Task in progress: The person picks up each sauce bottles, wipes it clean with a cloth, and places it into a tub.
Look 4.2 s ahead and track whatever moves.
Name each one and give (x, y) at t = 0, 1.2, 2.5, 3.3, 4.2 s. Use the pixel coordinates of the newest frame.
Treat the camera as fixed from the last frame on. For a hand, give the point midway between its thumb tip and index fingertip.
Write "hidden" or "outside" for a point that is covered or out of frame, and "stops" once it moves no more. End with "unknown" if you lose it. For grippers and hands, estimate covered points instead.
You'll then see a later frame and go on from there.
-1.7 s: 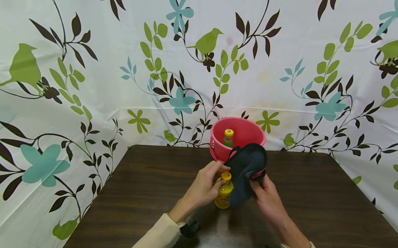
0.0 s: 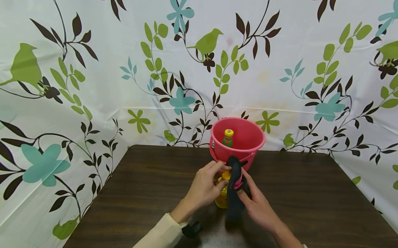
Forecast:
dark gray and pink cloth: (235, 187) (235, 194) (237, 199) (236, 188) (243, 175)
right hand: (229, 176) (225, 183) (230, 193) (233, 179) (240, 168)

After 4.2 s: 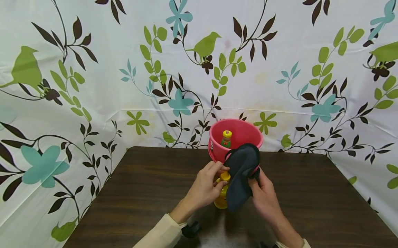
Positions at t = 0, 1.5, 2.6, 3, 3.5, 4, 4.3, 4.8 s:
dark gray and pink cloth: (241, 175) (241, 183) (232, 187) (234, 193) (236, 198) stops
right hand: (239, 168) (236, 176) (224, 177) (225, 181) (229, 192) (232, 201) (232, 201) (231, 193)

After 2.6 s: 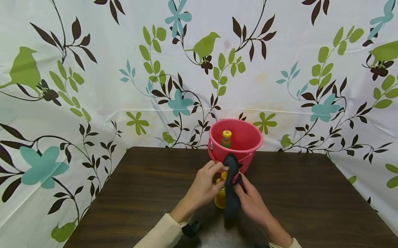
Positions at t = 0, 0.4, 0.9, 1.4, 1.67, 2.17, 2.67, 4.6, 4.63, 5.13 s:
dark gray and pink cloth: (231, 187) (234, 193) (235, 199) (235, 201) (235, 201) (235, 200) (235, 191) hidden hidden (325, 207)
right hand: (224, 177) (225, 181) (228, 193) (232, 201) (231, 201) (230, 193) (229, 182) unknown

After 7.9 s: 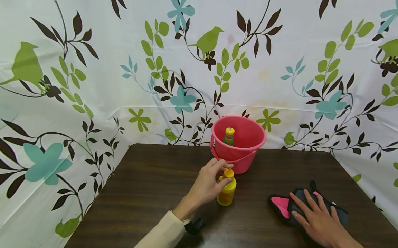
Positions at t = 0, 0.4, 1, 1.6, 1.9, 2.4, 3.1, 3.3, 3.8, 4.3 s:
left hand: (226, 175) (225, 175) (226, 176) (230, 182) (227, 184) (228, 179) (225, 173) stops
right hand: (283, 202) (273, 175) (260, 148) (248, 142) (245, 144) stops

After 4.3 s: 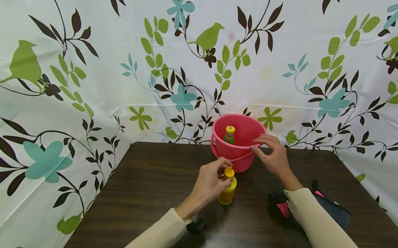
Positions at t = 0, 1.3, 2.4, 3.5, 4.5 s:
yellow mustard bottle: (228, 188) (230, 143) (235, 124) (233, 137) (230, 142)
left hand: (225, 174) (227, 120) (230, 101) (228, 125) (223, 130)

